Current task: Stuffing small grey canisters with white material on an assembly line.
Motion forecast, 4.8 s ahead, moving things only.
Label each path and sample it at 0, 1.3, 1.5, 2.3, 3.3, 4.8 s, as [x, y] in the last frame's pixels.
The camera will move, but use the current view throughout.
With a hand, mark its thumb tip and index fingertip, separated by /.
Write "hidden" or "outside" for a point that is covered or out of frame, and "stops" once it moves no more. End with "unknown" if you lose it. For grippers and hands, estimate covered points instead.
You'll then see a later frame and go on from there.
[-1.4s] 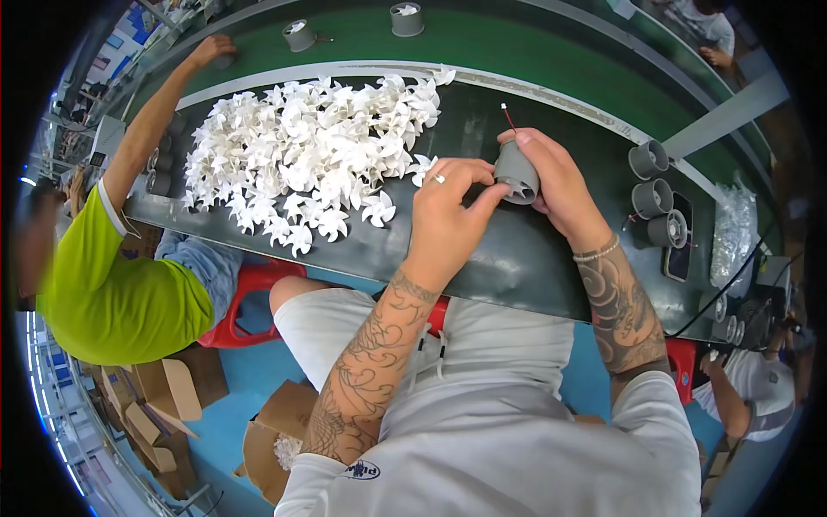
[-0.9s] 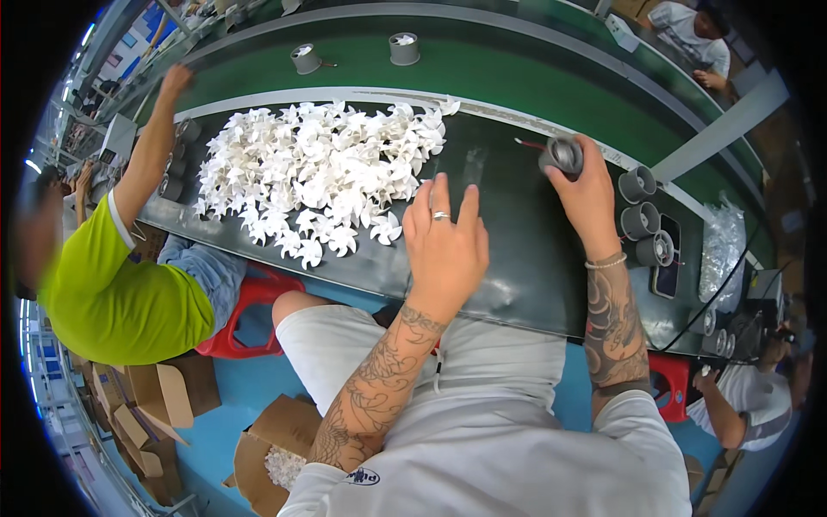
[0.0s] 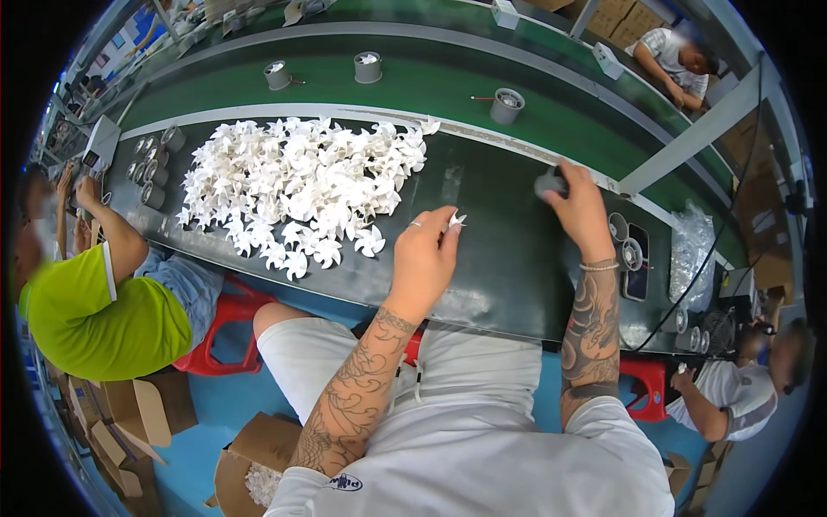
grey canister with wire: [552, 185] [472, 207] [470, 212] [485, 215] [445, 96] [445, 96]
grey canister with wire: [616, 229] [616, 229] [616, 229] [616, 229] [616, 229] [456, 229]
white plastic fan blade: [455, 221] [464, 219] [464, 225] [483, 214] [448, 88] [448, 88]
white plastic fan blade: [370, 242] [370, 242] [370, 242] [370, 242] [443, 260] [454, 239]
left hand: [452, 230]/[452, 216] [457, 231]/[450, 224] [459, 232]/[449, 208] [464, 233]/[458, 216] [441, 267]/[437, 252] [457, 248]/[454, 234]
right hand: [550, 193]/[560, 159] [466, 246]/[462, 195] [471, 243]/[463, 202] [488, 245]/[487, 202] [502, 163]/[510, 146] [460, 249]/[453, 208]

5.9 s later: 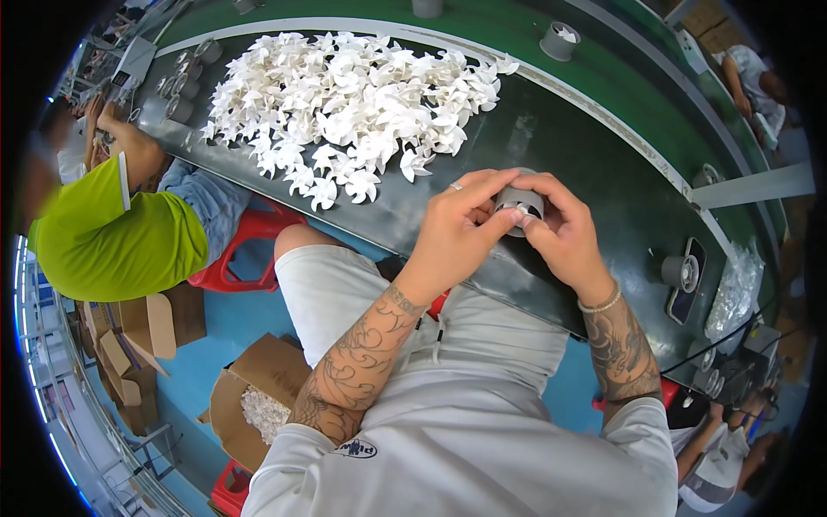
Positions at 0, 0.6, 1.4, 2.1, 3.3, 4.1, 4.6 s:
grey canister with wire: [519, 204] [566, 177] outside stops
grey canister with wire: [681, 271] [681, 271] [681, 271] [615, 239] [543, 225] [531, 244] [526, 221]
white plastic fan blade: [519, 212] [573, 176] outside stops
white plastic fan blade: [415, 164] [429, 174] [450, 190] [546, 230] [532, 244] [520, 262] [530, 220]
left hand: [514, 214]/[511, 171] [436, 190]/[421, 152] [447, 199]/[444, 179] [534, 233]/[534, 220] [528, 245]/[525, 233] [533, 258]/[538, 215] [537, 216]/[527, 188]
right hand: [523, 225]/[512, 180] [555, 199]/[569, 168] [583, 159]/[608, 132] [595, 242]/[623, 211] [577, 197]/[539, 193] [564, 204]/[529, 212] [586, 203]/[571, 218]

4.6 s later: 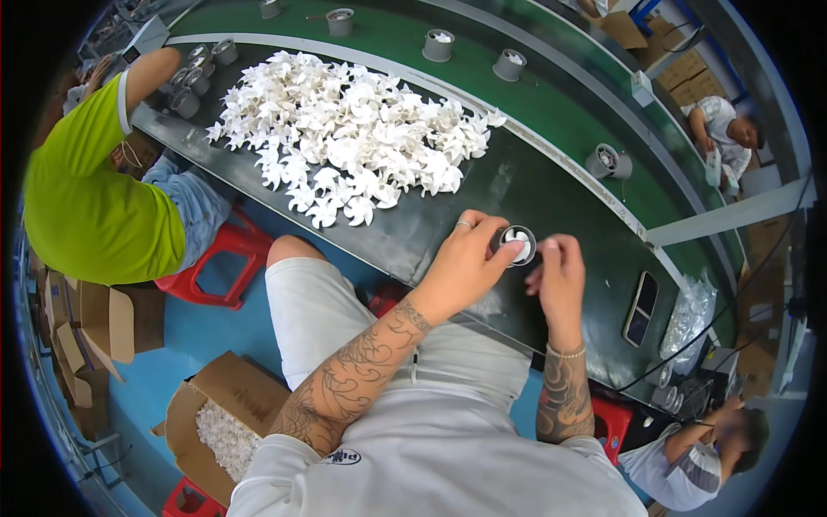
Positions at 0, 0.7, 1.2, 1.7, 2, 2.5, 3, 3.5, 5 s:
grey canister with wire: [514, 246] [458, 44] stops
grey canister with wire: [601, 162] [601, 162] [601, 162] [601, 162] [601, 162] [601, 162] [561, 114] [640, 232] [594, 150]
grey canister with wire: [622, 165] [622, 165] [622, 165] [622, 165] [622, 165] [622, 165] [624, 207] [625, 229] [641, 250]
white plastic fan blade: [518, 244] [461, 36] stops
white plastic fan blade: [496, 119] [496, 119] [496, 119] [496, 119] [493, 114] [515, 117] hidden hidden hidden
left hand: [511, 250]/[503, 225] [486, 236]/[488, 229] [492, 238]/[494, 234] [498, 240]/[500, 237] [499, 238]/[500, 237] [500, 240]/[500, 239] [500, 241]/[501, 238] [484, 243]/[489, 227] [535, 184]/[546, 175]
right hand: [553, 240]/[539, 253] [523, 163]/[520, 156] [473, 89]/[470, 90] [503, 99]/[501, 93] [505, 113]/[498, 105] [515, 117]/[518, 110] [541, 124]/[568, 103] [615, 227]/[640, 212] [572, 156]/[528, 149]

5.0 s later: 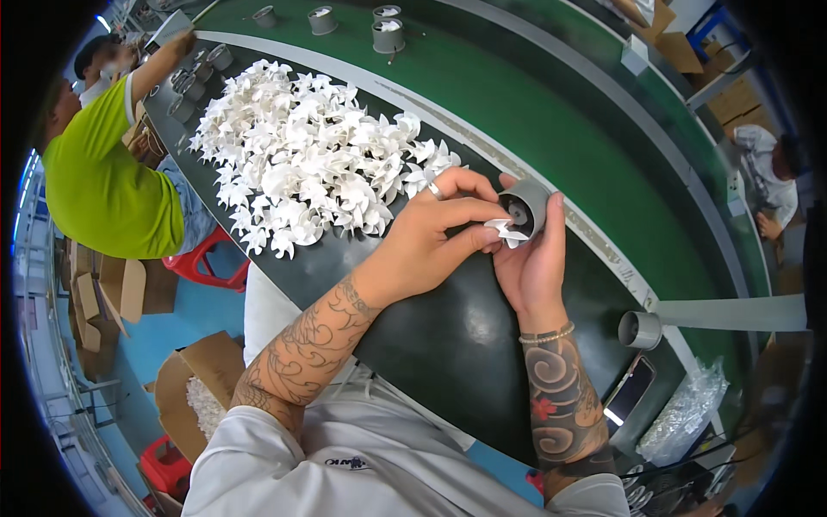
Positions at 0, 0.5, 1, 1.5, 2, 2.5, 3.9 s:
grey canister with wire: [523, 208] [515, 216] [514, 223] [515, 229] [507, 228] [573, 162] [496, 92]
grey canister with wire: [640, 330] [640, 330] [640, 330] [640, 330] [640, 330] [640, 330] [568, 225]
white plastic fan blade: [507, 233] [496, 232] [501, 244] [505, 250] [502, 236] [563, 158] [501, 86]
left hand: [489, 233]/[505, 221] [486, 233]/[500, 218] [486, 240]/[498, 222] [490, 243]/[477, 232] [504, 259]/[499, 206] [590, 157]/[591, 144] [409, 165]/[421, 125]
right hand: [562, 195]/[504, 180] [563, 202]/[497, 184] [557, 201]/[498, 188] [555, 203]/[498, 188] [551, 206]/[496, 193] [477, 220]/[464, 237] [526, 184]/[508, 173]

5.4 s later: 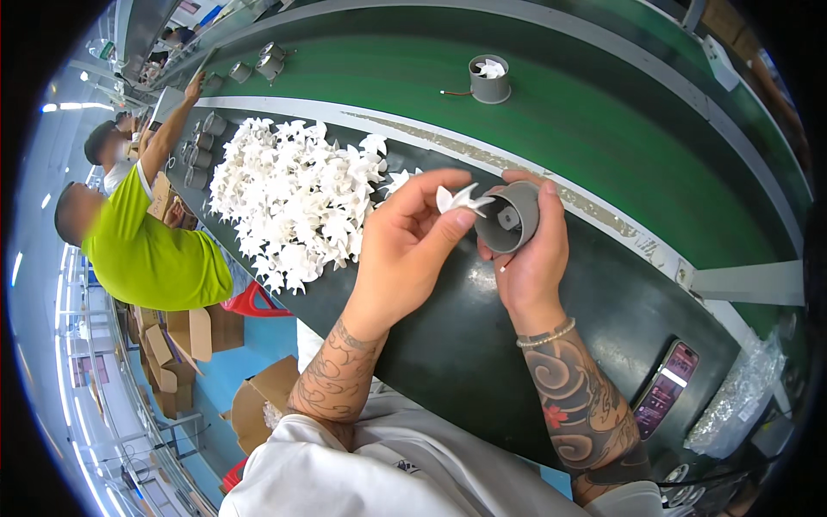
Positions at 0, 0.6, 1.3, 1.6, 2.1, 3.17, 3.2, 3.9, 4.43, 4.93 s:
grey canister with wire: [508, 217] [506, 227] [505, 235] [507, 235] [518, 231] [443, 68] stops
white plastic fan blade: [461, 200] [500, 248] [497, 254] [497, 254] [516, 242] [442, 59] stops
left hand: [467, 215]/[466, 200] [481, 252]/[487, 232] [479, 256]/[461, 245] [480, 258]/[460, 245] [488, 253]/[458, 233] [717, 236]/[686, 178] [733, 365]/[717, 269] unknown
right hand: [552, 182]/[506, 175] [536, 183]/[489, 181] [528, 192]/[483, 190] [529, 195]/[486, 191] [539, 190]/[481, 194] [529, 190]/[505, 187] [530, 191]/[504, 188] [533, 192]/[507, 191] stops

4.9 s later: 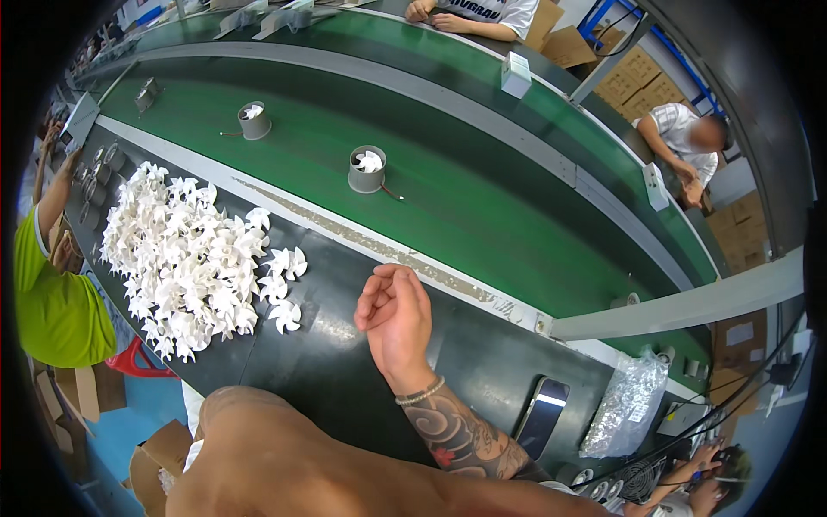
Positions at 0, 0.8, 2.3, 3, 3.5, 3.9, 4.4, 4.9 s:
left hand: outside outside [313, 415]/[308, 409] [311, 416]/[323, 412] [363, 451]/[374, 446] [367, 489]/[373, 468] [343, 508]/[319, 477] [294, 401]/[304, 383]

